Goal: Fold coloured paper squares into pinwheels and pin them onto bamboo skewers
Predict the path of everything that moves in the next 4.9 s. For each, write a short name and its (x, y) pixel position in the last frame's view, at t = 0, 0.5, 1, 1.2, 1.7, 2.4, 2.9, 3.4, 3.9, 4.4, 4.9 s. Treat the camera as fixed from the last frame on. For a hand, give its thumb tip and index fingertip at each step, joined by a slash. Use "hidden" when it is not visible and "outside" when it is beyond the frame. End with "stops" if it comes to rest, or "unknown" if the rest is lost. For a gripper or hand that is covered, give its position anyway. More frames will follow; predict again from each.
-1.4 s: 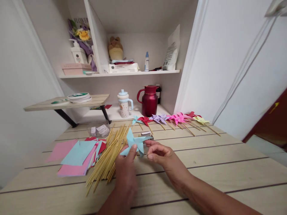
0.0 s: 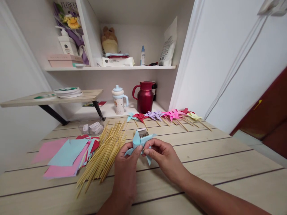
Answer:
light blue paper pinwheel: (139, 145) (141, 146) (143, 146) (143, 147) (144, 147) (145, 146) (146, 148) (145, 148) (148, 149) (156, 153) (157, 156)
small metal pin: (143, 152) (144, 150) (146, 149) (146, 149) (146, 150) (146, 150) (147, 148) (145, 147) hidden hidden hidden
left hand: (142, 145)/(140, 146) (142, 146)/(140, 146) (143, 147)/(142, 148) (144, 147)/(144, 146) (145, 145)/(144, 144) (145, 146)/(143, 144) (145, 146)/(142, 147) (143, 146)/(141, 146) (144, 148)/(144, 149) (142, 153)/(150, 154) (142, 155)/(149, 151)
right hand: (144, 150)/(145, 152) (147, 149)/(147, 151) (147, 149)/(148, 152) (147, 149)/(149, 151) (147, 149)/(149, 152) (148, 150)/(149, 153) (148, 148)/(151, 151) (148, 146)/(151, 149) (150, 147)/(151, 129) (157, 149)/(152, 151) (161, 152)/(156, 152)

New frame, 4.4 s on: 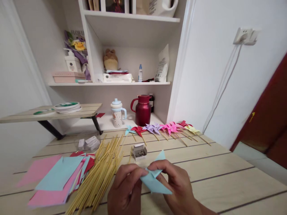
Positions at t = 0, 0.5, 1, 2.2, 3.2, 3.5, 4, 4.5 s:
light blue paper pinwheel: (153, 176) (154, 179) (153, 177) (160, 175) (156, 173) (157, 177) (155, 178) (148, 168)
left hand: (140, 175)/(148, 176) (139, 178)/(146, 174) (138, 176)/(145, 176) (144, 177)/(152, 171) (140, 175)/(149, 174) (140, 178)/(149, 175) (140, 175)/(149, 173) (146, 169)/(146, 170)
right hand: (155, 171)/(150, 173) (159, 174)/(153, 175) (158, 175)/(153, 176) (165, 171)/(159, 172) (160, 169)/(155, 164) (163, 166)/(158, 158) (162, 171)/(154, 176) (149, 168)/(152, 172)

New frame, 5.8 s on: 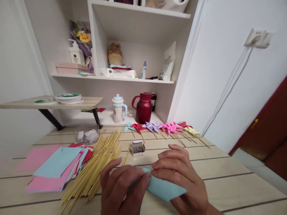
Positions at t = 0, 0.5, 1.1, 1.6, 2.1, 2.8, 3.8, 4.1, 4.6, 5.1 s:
light blue paper pinwheel: (161, 186) (153, 172) (149, 157) (147, 161) (148, 160) (148, 158) (149, 159) (147, 160) (156, 147) (155, 148)
bamboo skewer: hidden hidden hidden hidden hidden hidden hidden (106, 141) (131, 144) (131, 150)
left hand: (137, 179)/(151, 178) (139, 172)/(147, 169) (83, 140)/(87, 136) (99, 144)/(99, 149) (99, 150)/(102, 152) (92, 169)/(88, 171) (86, 163)/(85, 173) (104, 149)/(106, 155) (134, 153)/(136, 149) (135, 156)/(136, 153)
right hand: (166, 175)/(153, 176) (159, 167)/(151, 168) (157, 156)/(154, 156) (157, 157)/(153, 159) (157, 158)/(153, 160) (156, 158)/(154, 159) (157, 157)/(153, 160) (155, 157)/(152, 159) (159, 148)/(160, 150) (158, 149)/(159, 151)

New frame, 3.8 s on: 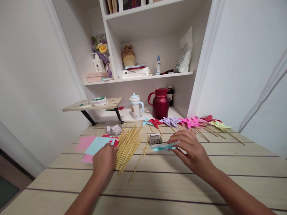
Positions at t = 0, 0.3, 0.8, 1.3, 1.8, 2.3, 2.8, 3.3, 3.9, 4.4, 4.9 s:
light blue paper pinwheel: (165, 147) (163, 147) (172, 138) (171, 139) (170, 139) (170, 139) (169, 144) (167, 147) (165, 149) (174, 150) (175, 154)
bamboo skewer: hidden (128, 132) (149, 135) (149, 140) (150, 142) (151, 142) (149, 135) (135, 139) (140, 147) (148, 140) (157, 146)
left hand: (115, 147)/(116, 155) (127, 138)/(129, 143) (152, 142)/(153, 139) (153, 144)/(154, 142) (155, 145)/(155, 146) (155, 146)/(156, 147) (151, 142)/(152, 143) (143, 146)/(141, 139) (145, 140)/(145, 140) (151, 143)/(153, 138) (157, 154)/(159, 144)
right hand: (172, 146)/(169, 147) (170, 145)/(167, 147) (175, 138)/(176, 140) (174, 139)/(175, 141) (173, 140)/(175, 142) (174, 139)/(174, 141) (176, 142)/(175, 143) (174, 146)/(171, 146) (171, 148)/(169, 149) (181, 148)/(173, 146) (183, 153)/(173, 149)

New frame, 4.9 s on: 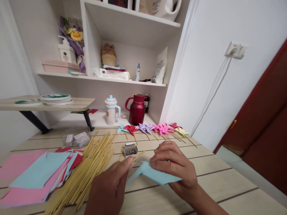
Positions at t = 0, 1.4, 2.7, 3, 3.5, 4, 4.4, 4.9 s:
light blue paper pinwheel: (152, 173) (155, 178) (157, 177) (156, 176) (159, 177) stops
bamboo skewer: (132, 162) (137, 170) (140, 170) (140, 170) (140, 170) (141, 170) (142, 172) (142, 173)
left hand: (132, 174)/(134, 159) (140, 173)/(133, 190) (135, 175)/(141, 174) (134, 177)/(141, 173) (135, 179)/(138, 171) (133, 180)/(139, 173) stops
right hand: (161, 170)/(151, 167) (166, 175)/(153, 172) (167, 173)/(156, 170) (165, 172)/(156, 170) (164, 173)/(156, 170) (166, 174)/(156, 171) (168, 177)/(156, 172) (166, 174)/(156, 172)

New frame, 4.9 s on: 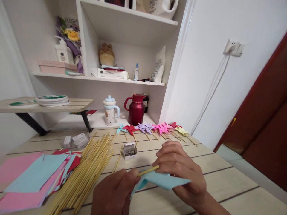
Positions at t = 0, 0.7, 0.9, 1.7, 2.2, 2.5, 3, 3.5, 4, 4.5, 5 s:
light blue paper pinwheel: (158, 180) (159, 181) (159, 180) (152, 173) (154, 175) (155, 178) (156, 179) (156, 179) (156, 178) (156, 180) (157, 181)
bamboo skewer: (141, 174) (141, 173) (141, 174) (133, 167) (136, 167) (138, 170) (138, 171) stops
left hand: (133, 183)/(138, 174) (135, 182)/(138, 174) (132, 185)/(137, 174) (127, 175)/(132, 169) (129, 177)/(133, 169) (133, 181)/(135, 172) (134, 181)/(136, 172) (133, 182)/(137, 173) (131, 182)/(135, 172) (132, 183)/(135, 171) (133, 183)/(136, 172)
right hand: (166, 175)/(155, 173) (166, 177)/(156, 173) (167, 175)/(156, 174) (157, 170)/(150, 167) (161, 169)/(153, 168) (161, 171)/(154, 170) (163, 172)/(154, 171) (164, 170)/(154, 171) stops

